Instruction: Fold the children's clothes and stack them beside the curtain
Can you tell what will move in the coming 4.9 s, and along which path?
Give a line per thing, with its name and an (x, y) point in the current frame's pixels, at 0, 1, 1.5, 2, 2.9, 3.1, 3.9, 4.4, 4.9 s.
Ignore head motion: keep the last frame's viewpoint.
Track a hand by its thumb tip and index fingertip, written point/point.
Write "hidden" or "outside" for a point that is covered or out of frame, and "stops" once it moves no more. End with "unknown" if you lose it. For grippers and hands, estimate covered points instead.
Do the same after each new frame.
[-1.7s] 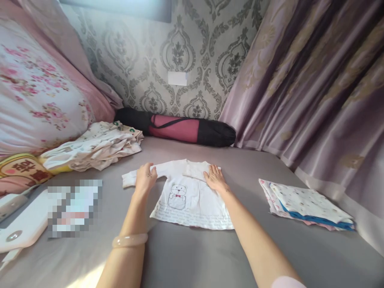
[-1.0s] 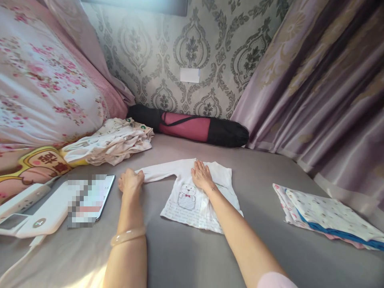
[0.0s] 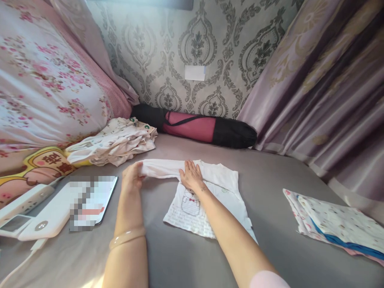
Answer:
right hand: (181, 170)/(186, 162) (220, 162)/(212, 167) (218, 171)/(221, 163) (219, 172)/(218, 162) (200, 173)/(202, 163) (194, 170)/(197, 162) (185, 168)/(186, 160) (191, 167)/(191, 159) (209, 174)/(211, 167)

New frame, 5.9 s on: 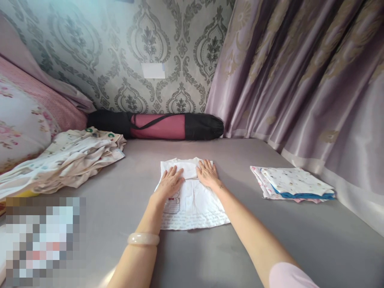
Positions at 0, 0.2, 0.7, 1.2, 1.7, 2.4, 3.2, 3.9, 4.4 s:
left hand: (182, 178)/(182, 170) (181, 175)/(180, 167) (178, 183)/(179, 173) (182, 205)/(183, 191) (184, 215)/(182, 196) (175, 225)/(175, 204) (156, 208)/(150, 214) (147, 227)/(158, 210) (151, 224)/(169, 218)
right hand: (198, 167)/(200, 161) (194, 168)/(195, 160) (203, 178)/(201, 167) unknown

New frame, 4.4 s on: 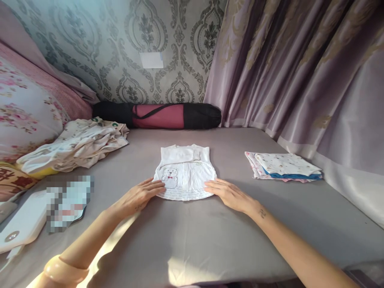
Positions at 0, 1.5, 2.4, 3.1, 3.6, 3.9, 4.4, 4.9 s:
left hand: (153, 194)/(168, 191) (165, 152)/(160, 154) (182, 165)/(184, 157) (184, 166)/(183, 160) (178, 166)/(174, 158) (178, 165)/(173, 159) (174, 165)/(167, 159) (169, 164)/(163, 158)
right hand: (220, 189)/(203, 189) (208, 153)/(207, 150) (188, 164)/(187, 156) (187, 166)/(185, 158) (191, 166)/(190, 157) (191, 165)/(191, 157) (200, 161)/(202, 155) (203, 160)/(206, 154)

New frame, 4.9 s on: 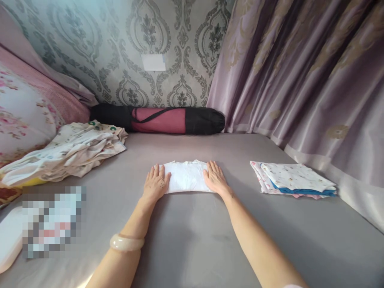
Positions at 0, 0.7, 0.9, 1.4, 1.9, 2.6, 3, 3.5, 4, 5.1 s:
white baby shirt with bear print: (186, 176) (186, 176) (186, 176) (186, 177) (186, 176) (187, 176) (187, 176) (187, 175) (192, 193) (188, 182)
left hand: (169, 174)/(162, 166) (184, 178)/(183, 169) (181, 173)/(180, 165) (179, 170)/(178, 163) (178, 173)/(176, 165) (171, 169)/(169, 164) (163, 171)/(165, 163) (162, 165)/(165, 163) (159, 180)/(163, 177) (178, 173)/(182, 166)
right hand: (205, 170)/(208, 163) (191, 176)/(190, 166) (188, 175)/(187, 164) (183, 177)/(181, 166) (193, 172)/(194, 163) (204, 168)/(203, 162) (207, 167)/(206, 163) (210, 165)/(208, 163) (226, 177)/(223, 175) (195, 172)/(192, 162)

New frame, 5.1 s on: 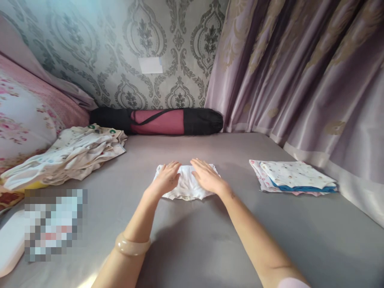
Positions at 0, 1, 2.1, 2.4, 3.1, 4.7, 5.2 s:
left hand: (177, 174)/(182, 167) (183, 177)/(182, 167) (176, 173)/(172, 166) (172, 178)/(170, 168) (180, 183)/(178, 172) (161, 177)/(157, 174) unknown
right hand: (194, 172)/(191, 163) (193, 174)/(194, 166) (200, 171)/(203, 164) (202, 173)/(204, 164) (186, 176)/(186, 165) (215, 173)/(212, 171) (211, 177)/(214, 179)

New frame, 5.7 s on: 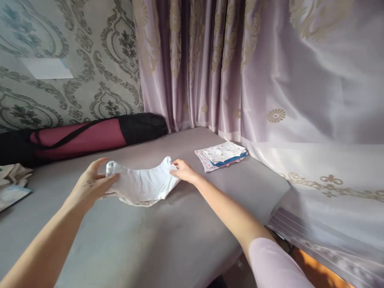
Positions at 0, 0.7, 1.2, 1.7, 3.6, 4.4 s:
white baby shirt with bear print: (143, 184) (225, 146) (222, 149) (219, 151) hidden (201, 153)
left hand: (124, 168)/(119, 161) (213, 147)/(210, 143) (213, 156)/(210, 151) (195, 165)/(195, 161) (103, 195)/(100, 188) outside
right hand: (171, 172)/(170, 166) (241, 142)/(235, 138) (240, 141)/(235, 141) (226, 143)/(229, 143) (149, 169)/(154, 163) (135, 175)/(141, 167)

